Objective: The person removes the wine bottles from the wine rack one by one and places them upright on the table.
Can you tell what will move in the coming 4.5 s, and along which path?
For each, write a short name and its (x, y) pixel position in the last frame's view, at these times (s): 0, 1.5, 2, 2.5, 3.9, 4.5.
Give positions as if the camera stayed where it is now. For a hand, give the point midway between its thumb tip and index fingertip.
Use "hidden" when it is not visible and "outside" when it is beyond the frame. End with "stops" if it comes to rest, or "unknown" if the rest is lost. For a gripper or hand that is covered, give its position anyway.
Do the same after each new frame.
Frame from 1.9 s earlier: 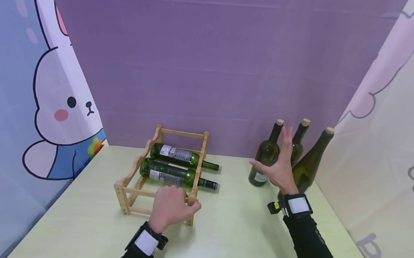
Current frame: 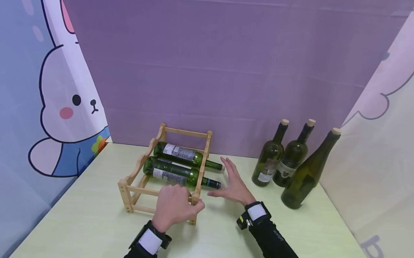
green wine bottle with blue neck band: (177, 175) (177, 174) (177, 174) (177, 174) (178, 172) (185, 172)
right hand: (213, 173) (202, 181) (201, 180) (202, 184) (204, 184) (211, 181)

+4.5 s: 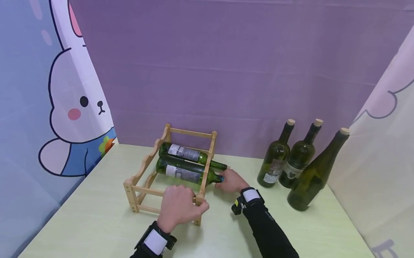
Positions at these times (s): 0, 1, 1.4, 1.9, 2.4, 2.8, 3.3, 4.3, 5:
green wine bottle with blue neck band: (190, 172) (207, 175) (213, 177) (220, 179) (226, 182) (234, 184) (243, 186) stops
left hand: (195, 200) (195, 200) (195, 200) (195, 200) (195, 200) (195, 200) (195, 200) (202, 195) (206, 182)
right hand: (216, 182) (234, 186) (240, 188) (247, 191) (251, 195) (259, 197) (269, 201) (276, 200) (276, 199)

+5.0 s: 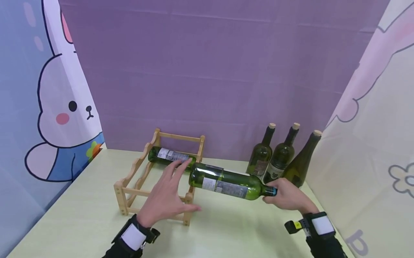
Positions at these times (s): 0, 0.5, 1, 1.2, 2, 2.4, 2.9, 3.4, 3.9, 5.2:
green wine bottle with blue neck band: (232, 183) (229, 185) (225, 187) (225, 188) (222, 188) (220, 190) (218, 185) (224, 192) (223, 192) (229, 196)
left hand: (195, 181) (209, 179) (212, 183) (210, 184) (202, 185) (198, 187) (201, 189) (211, 201) (217, 203) (221, 203)
right hand: (260, 196) (257, 197) (250, 196) (251, 197) (246, 186) (253, 174) (258, 170) (249, 170) (232, 167) (222, 178)

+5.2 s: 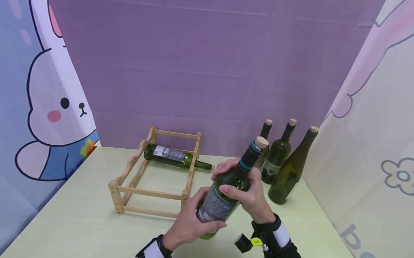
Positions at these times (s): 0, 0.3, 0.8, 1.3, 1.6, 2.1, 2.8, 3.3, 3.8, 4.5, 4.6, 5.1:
green wine bottle with blue neck band: (226, 193) (234, 190) (245, 187) (253, 183) (256, 180) (262, 177) (265, 175) stops
left hand: (218, 200) (208, 189) (193, 180) (181, 195) (175, 199) (168, 195) (163, 195) stops
right hand: (219, 175) (227, 172) (238, 168) (245, 163) (248, 160) (253, 156) (257, 155) (258, 154) (259, 154) (262, 152) (264, 152) (267, 154)

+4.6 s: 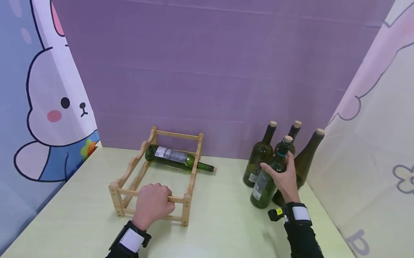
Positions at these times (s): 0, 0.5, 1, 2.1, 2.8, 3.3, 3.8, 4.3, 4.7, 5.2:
right hand: (267, 155) (272, 157) (268, 161) (218, 164) (207, 162) (203, 162) (200, 166) stops

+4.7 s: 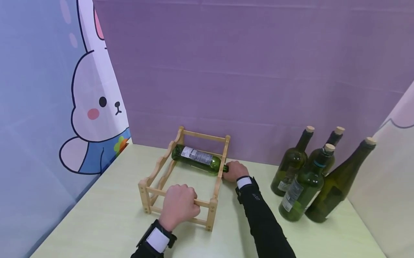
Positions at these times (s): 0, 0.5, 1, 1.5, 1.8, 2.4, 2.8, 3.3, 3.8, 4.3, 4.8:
green wine bottle with white and grey label: (203, 159) (203, 159) (205, 157) (207, 158) (208, 157) (217, 160) (222, 162) (229, 165) (234, 169) (237, 171) (244, 176)
right hand: (222, 170) (222, 171) (226, 170) (230, 171) (231, 172) (238, 176) (243, 179) (249, 182) (254, 187) (257, 191) (265, 197)

